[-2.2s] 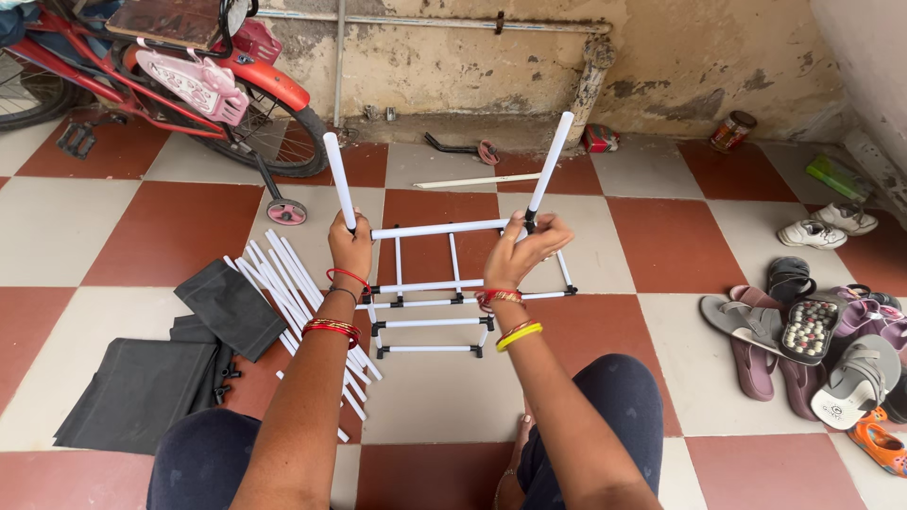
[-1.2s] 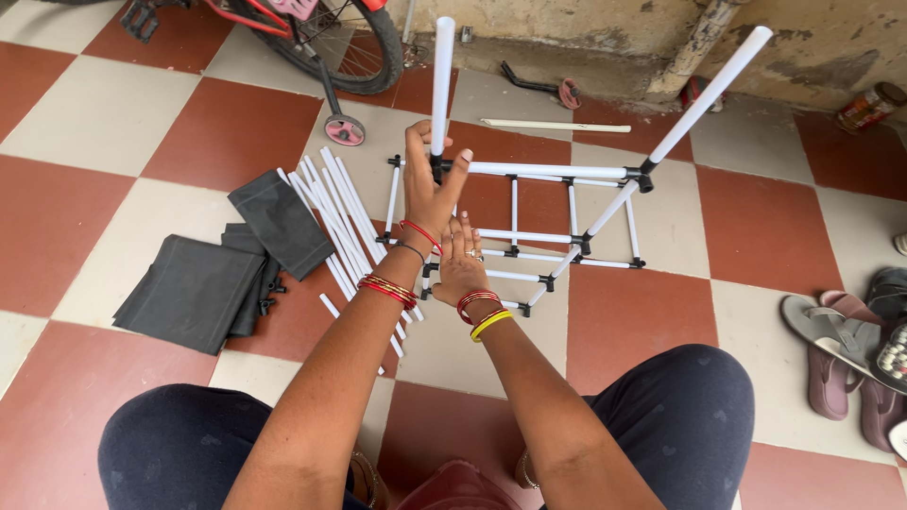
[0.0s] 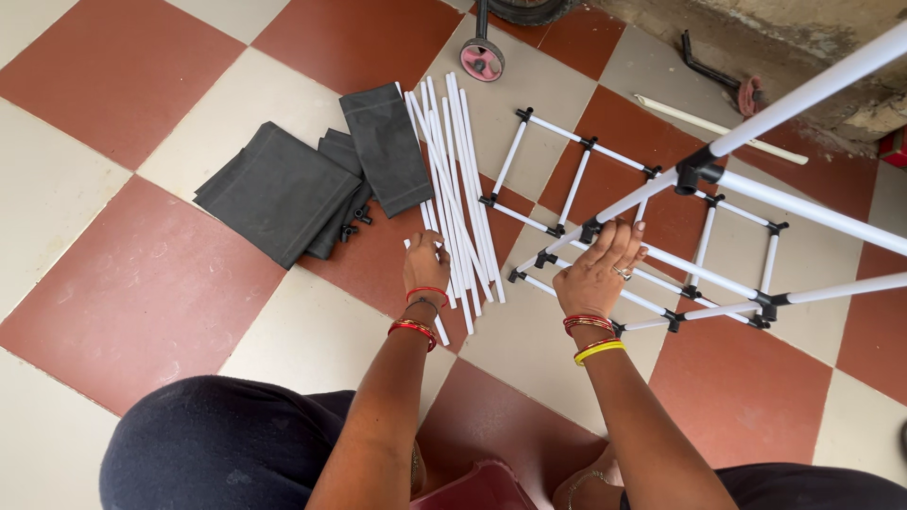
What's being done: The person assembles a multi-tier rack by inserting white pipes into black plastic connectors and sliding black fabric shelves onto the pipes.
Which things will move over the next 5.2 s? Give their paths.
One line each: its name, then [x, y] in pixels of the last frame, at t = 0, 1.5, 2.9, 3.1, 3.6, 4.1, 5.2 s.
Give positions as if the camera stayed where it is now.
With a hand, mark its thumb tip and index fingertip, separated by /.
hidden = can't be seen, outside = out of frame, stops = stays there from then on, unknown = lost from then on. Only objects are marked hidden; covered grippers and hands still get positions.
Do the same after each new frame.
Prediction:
white pipe rack frame with black joints: [687, 266] [691, 246] [645, 272] [647, 273] [661, 283] [678, 289] [635, 274]
black plastic connector: [349, 231] [367, 230] [528, 181] [568, 138] [601, 137] [597, 137] [719, 85]
left hand: [440, 252]/[440, 242] [371, 232]/[366, 222] [519, 165]/[544, 174] [558, 116]/[600, 147] [609, 116]/[625, 164] [595, 105]/[608, 147] [608, 120]/[617, 134]
right hand: [577, 266]/[616, 220] [588, 240]/[624, 209] [541, 297]/[579, 229] [539, 298]/[578, 230] [542, 300]/[576, 232] [589, 266]/[575, 257] [772, 76]/[767, 59]

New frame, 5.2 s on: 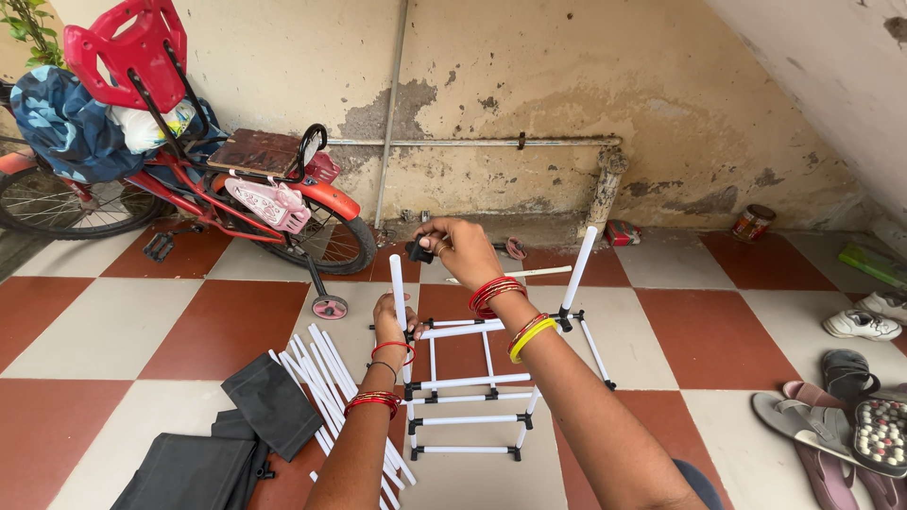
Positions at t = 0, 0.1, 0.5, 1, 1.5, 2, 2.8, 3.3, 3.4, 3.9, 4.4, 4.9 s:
black plastic connector: [419, 251] [416, 238] [394, 241] [391, 250] [391, 246] [388, 248] [387, 251] [388, 251] [389, 251] [397, 258] [401, 246] [394, 248]
left hand: [391, 293]/[405, 297] [392, 293]/[405, 298] [391, 293]/[405, 297] [391, 290]/[402, 294] [383, 263]/[407, 277] [384, 260]/[405, 275] [394, 262]/[406, 278] [395, 264]/[406, 280] [392, 264]/[405, 281] [392, 263]/[407, 278] [393, 263]/[409, 265] [385, 263]/[400, 280]
right hand: [423, 240]/[417, 234] [423, 227]/[416, 220] [398, 232]/[386, 223] [392, 248]/[390, 240] [392, 244]/[390, 236] [389, 242]/[393, 227] [376, 235]/[411, 243] [383, 240]/[397, 232] [382, 238]/[399, 237] [377, 246]/[411, 251] [387, 274]/[400, 239] [417, 300]/[424, 272]

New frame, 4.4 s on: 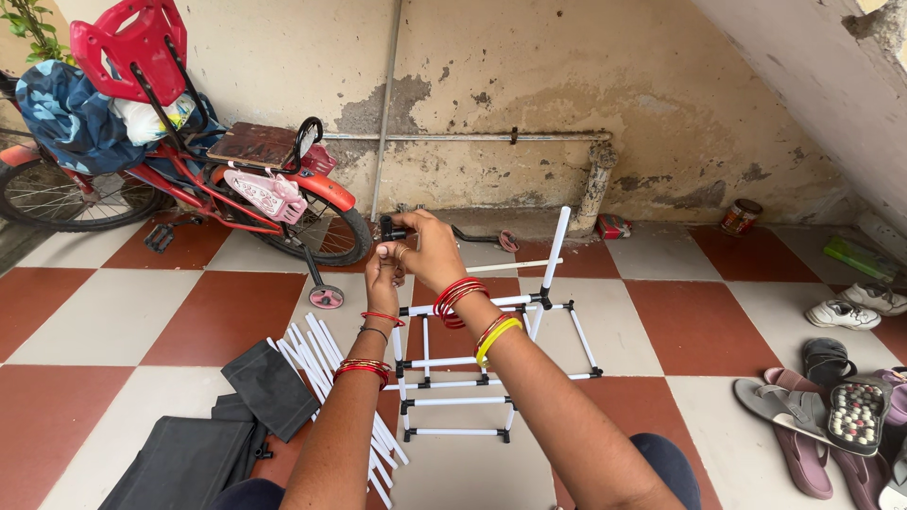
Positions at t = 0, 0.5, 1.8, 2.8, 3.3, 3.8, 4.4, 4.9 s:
white pipe rack frame with black joints: [453, 361] [479, 359] [475, 362] [472, 343] [475, 337] [470, 338] [462, 334] [467, 341]
black plastic connector: [393, 228] [387, 233] [392, 228] [447, 196] hidden hidden hidden [472, 181]
short white pipe: hidden [315, 469] [315, 469] [315, 469] [315, 459] [329, 473] [334, 465] [315, 430]
left hand: [386, 248]/[402, 250] [378, 247]/[393, 264] [390, 357]/[399, 349] [375, 380]/[371, 362] [354, 486]/[345, 485] outside outside [371, 475]/[362, 470]
right hand: [379, 255]/[392, 222] [408, 281]/[415, 254] [407, 348]/[401, 302] [418, 402]/[409, 342] [419, 392]/[415, 336] [418, 382]/[416, 338] [415, 384]/[411, 333] [416, 406]/[415, 338]

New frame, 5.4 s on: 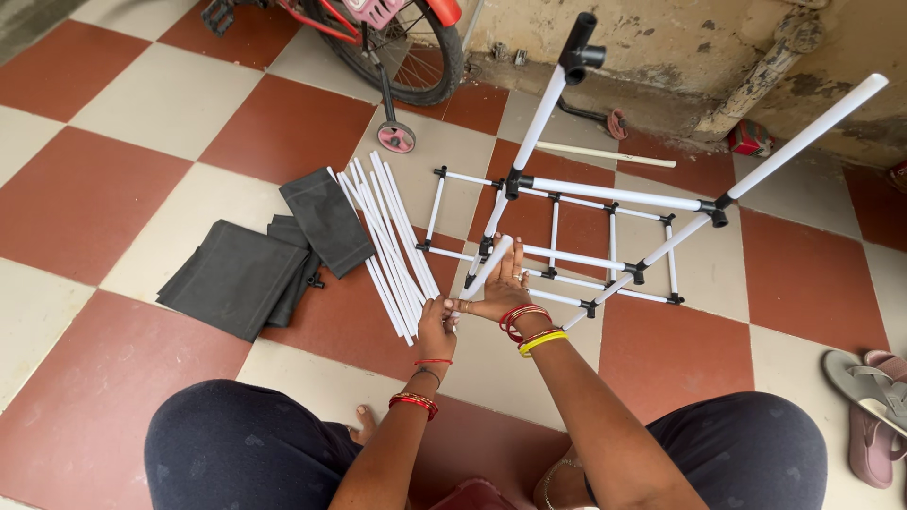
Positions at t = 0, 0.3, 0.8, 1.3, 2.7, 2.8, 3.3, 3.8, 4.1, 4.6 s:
white pipe rack frame with black joints: [564, 256] [562, 261] [563, 260] [574, 260] [555, 266] [555, 267] [547, 264] stops
black plastic connector: [580, 50] [550, 71] [524, 84] [535, 87] [532, 92] [532, 92] [527, 93] [525, 92] [523, 94] [533, 90]
short white pipe: [485, 269] [495, 276] [497, 273] [505, 268] [678, 136] [677, 141] [669, 134] [685, 136] [681, 135] [692, 134]
left hand: [446, 321]/[449, 301] [454, 326]/[457, 310] [488, 136]/[500, 130] [501, 92]/[524, 141] [512, 84]/[520, 130] [509, 85]/[523, 126] [502, 87]/[516, 133] [509, 89]/[512, 134] [518, 105]/[514, 133] [515, 95]/[516, 141]
right hand: [446, 312]/[497, 238] [459, 282]/[495, 240] [462, 278]/[494, 239] [468, 278]/[497, 238] [602, 110]/[592, 115] [611, 104]/[599, 110] [603, 100]/[590, 105] [613, 104]/[601, 111] [606, 105]/[597, 112] [599, 98]/[592, 106]

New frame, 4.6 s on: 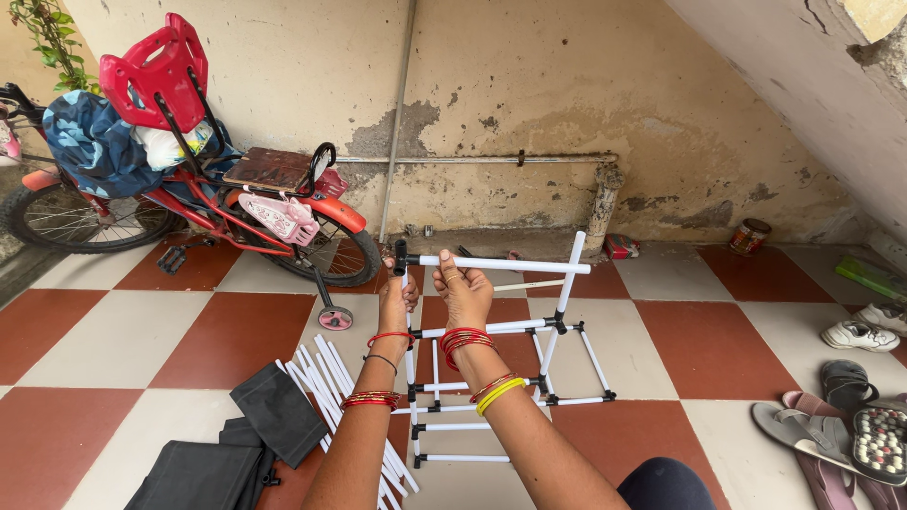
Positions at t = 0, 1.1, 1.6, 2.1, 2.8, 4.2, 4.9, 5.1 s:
white pipe rack frame with black joints: [453, 387] [471, 383] [470, 385] [475, 387] [475, 392] [473, 378] [472, 373] [475, 370]
black plastic connector: [404, 258] [400, 255] [407, 258] [402, 256] [404, 253] [409, 250] [415, 231] [431, 223]
short white pipe: [503, 265] [500, 265] [506, 270] [512, 269] [507, 266] [502, 240] [514, 224] [532, 214]
left hand: [391, 264]/[403, 296] [389, 258]/[408, 282] [396, 238]/[407, 260] [414, 245]/[409, 250] [417, 245]/[410, 254] [386, 394]/[377, 365] [407, 384]/[403, 373] [407, 381]/[404, 370]
right hand: [444, 254]/[445, 259] [436, 267]/[434, 253] [445, 274]/[434, 256] [451, 269]/[437, 260] [440, 262]/[436, 263] [392, 348]/[406, 329] [422, 380]/[429, 352] [411, 398]/[415, 367]

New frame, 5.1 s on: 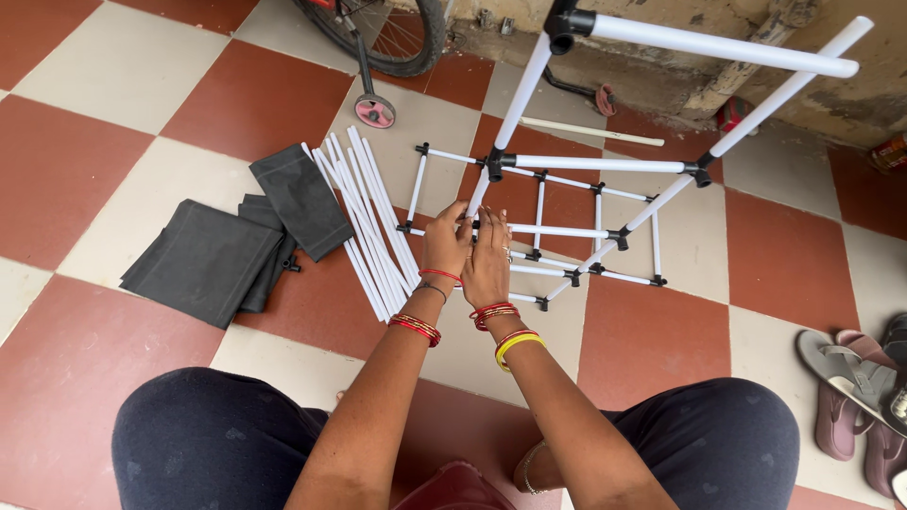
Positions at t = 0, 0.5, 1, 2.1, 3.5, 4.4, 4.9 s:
white pipe rack frame with black joints: [550, 231] [560, 219] [560, 203] [554, 186] [555, 221] [557, 235] [552, 234]
black plastic connector: [565, 20] [657, 14] hidden hidden [612, 21] [531, 51] [512, 58]
short white pipe: [723, 47] [711, 17] hidden hidden [752, 43] [673, 75] [653, 80]
black plastic connector: [292, 265] [292, 265] [292, 265] [289, 255] [426, 247] [447, 261] [446, 260]
left hand: [469, 219]/[468, 206] [419, 239]/[421, 228] [359, 257]/[361, 249] [318, 261]/[292, 244] [413, 244]/[426, 240] [436, 250]/[445, 261] [490, 171]/[505, 142]
right hand: [471, 239]/[483, 207] [471, 222]/[486, 210] [484, 211]/[499, 194] [490, 211]/[516, 184] [468, 229]/[488, 207] [455, 265]/[460, 255] [454, 266]/[460, 254]

